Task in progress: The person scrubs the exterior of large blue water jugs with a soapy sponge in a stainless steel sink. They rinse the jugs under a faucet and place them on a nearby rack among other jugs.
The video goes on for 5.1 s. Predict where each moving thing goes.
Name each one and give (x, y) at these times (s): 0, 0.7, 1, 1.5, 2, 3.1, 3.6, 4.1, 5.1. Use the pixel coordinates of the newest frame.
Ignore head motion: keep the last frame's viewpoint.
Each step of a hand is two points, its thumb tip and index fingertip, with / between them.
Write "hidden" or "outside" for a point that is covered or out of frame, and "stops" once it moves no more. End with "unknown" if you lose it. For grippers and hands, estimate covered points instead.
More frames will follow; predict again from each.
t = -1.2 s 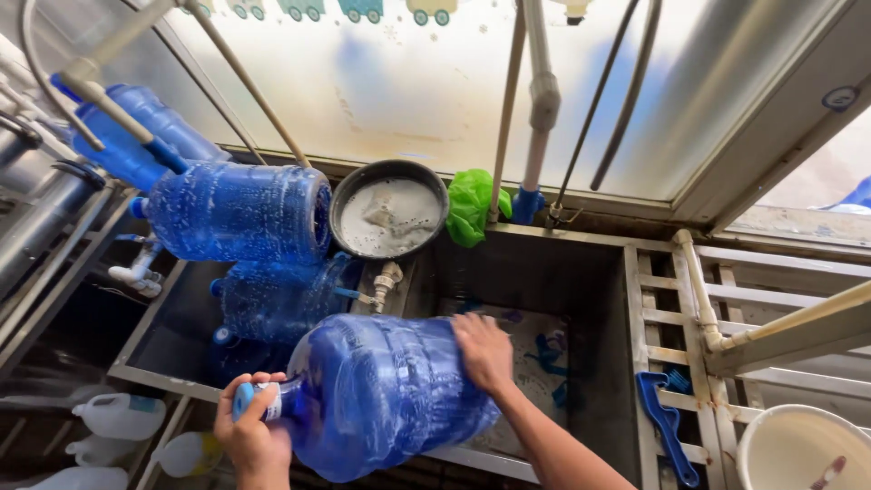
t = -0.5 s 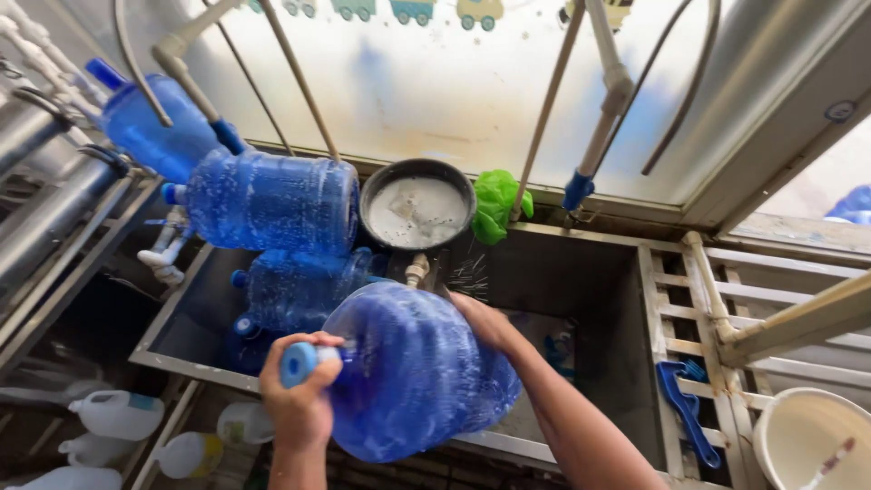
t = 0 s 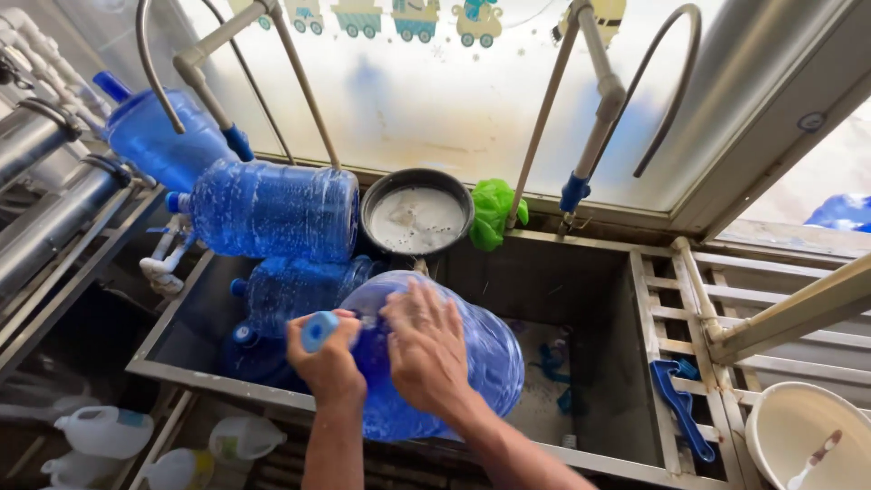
large blue water jug: (422, 357) (405, 357) (427, 370) (401, 365) (399, 368) (400, 366) (422, 366) (411, 360) (399, 368)
pinkish soapy sponge: hidden (447, 344) hidden hidden hidden (469, 342) (441, 333) (410, 323) hidden
left hand: (356, 321)/(328, 319) (315, 311)/(291, 319) (386, 347)/(365, 330) (288, 326)/(263, 333) (297, 346)/(268, 330) (281, 340)/(266, 351) (358, 346)/(331, 335) (314, 327)/(292, 333) (265, 381)/(260, 351)
right hand: (393, 340)/(386, 303) (431, 356)/(447, 320) (407, 314)/(393, 291) (447, 364)/(465, 328) (472, 321)/(459, 304) (454, 359)/(468, 327) (443, 297)/(426, 282) (396, 349)/(415, 300) (482, 324)/(483, 307)

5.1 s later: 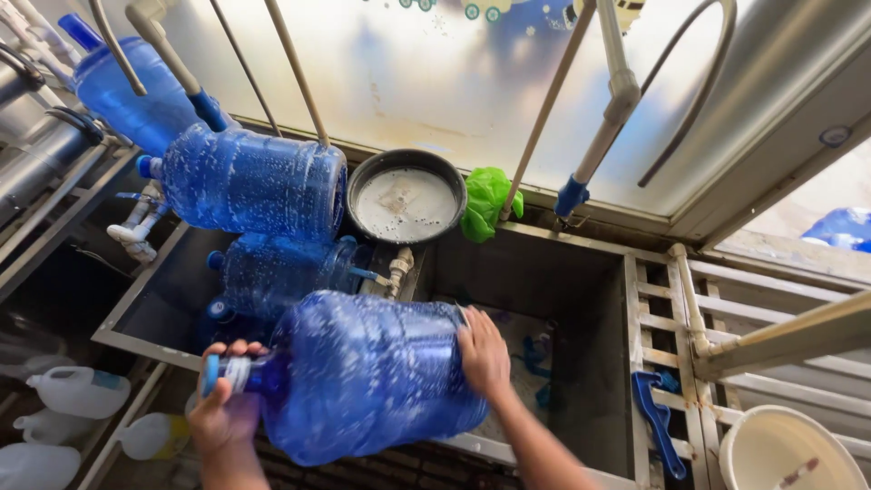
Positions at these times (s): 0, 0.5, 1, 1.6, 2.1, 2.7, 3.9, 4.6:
large blue water jug: (370, 374) (371, 364) (386, 372) (402, 363) (402, 364) (453, 376) (423, 339) (418, 341)
left hand: (221, 384)/(220, 351) (242, 352)/(228, 335) (258, 338)/(240, 332) (288, 320)/(256, 299) (287, 324)/(252, 329) (450, 423)/(430, 366) (425, 366)/(435, 345) (422, 347)/(422, 324)
right hand: (462, 330)/(465, 311) (414, 302)/(420, 285) (450, 375)/(462, 342) (491, 361)/(499, 336) (511, 366)/(508, 364) (537, 345)/(531, 358) (514, 209)/(513, 201) (536, 244)/(533, 235)

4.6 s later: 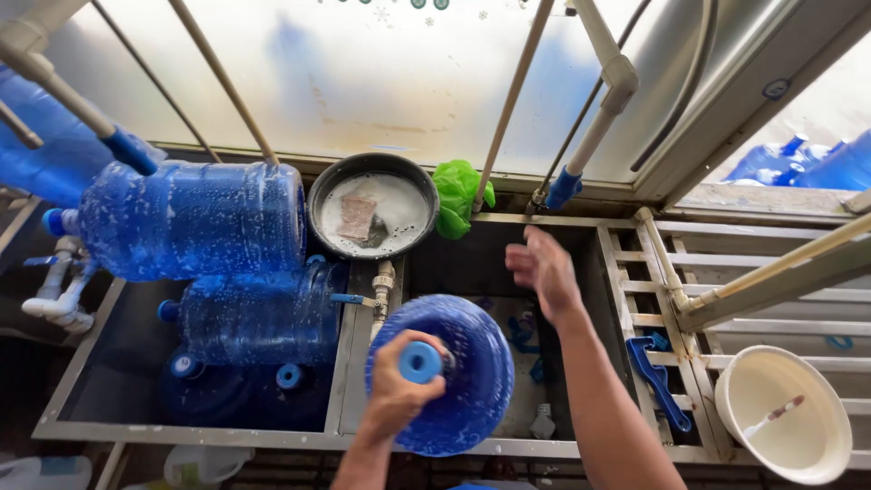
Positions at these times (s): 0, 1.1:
large blue water jug: (440, 374) (194, 385)
left hand: (444, 379)/(441, 355) (83, 413)/(65, 406)
right hand: (533, 240)/(525, 230) (264, 378)/(274, 373)

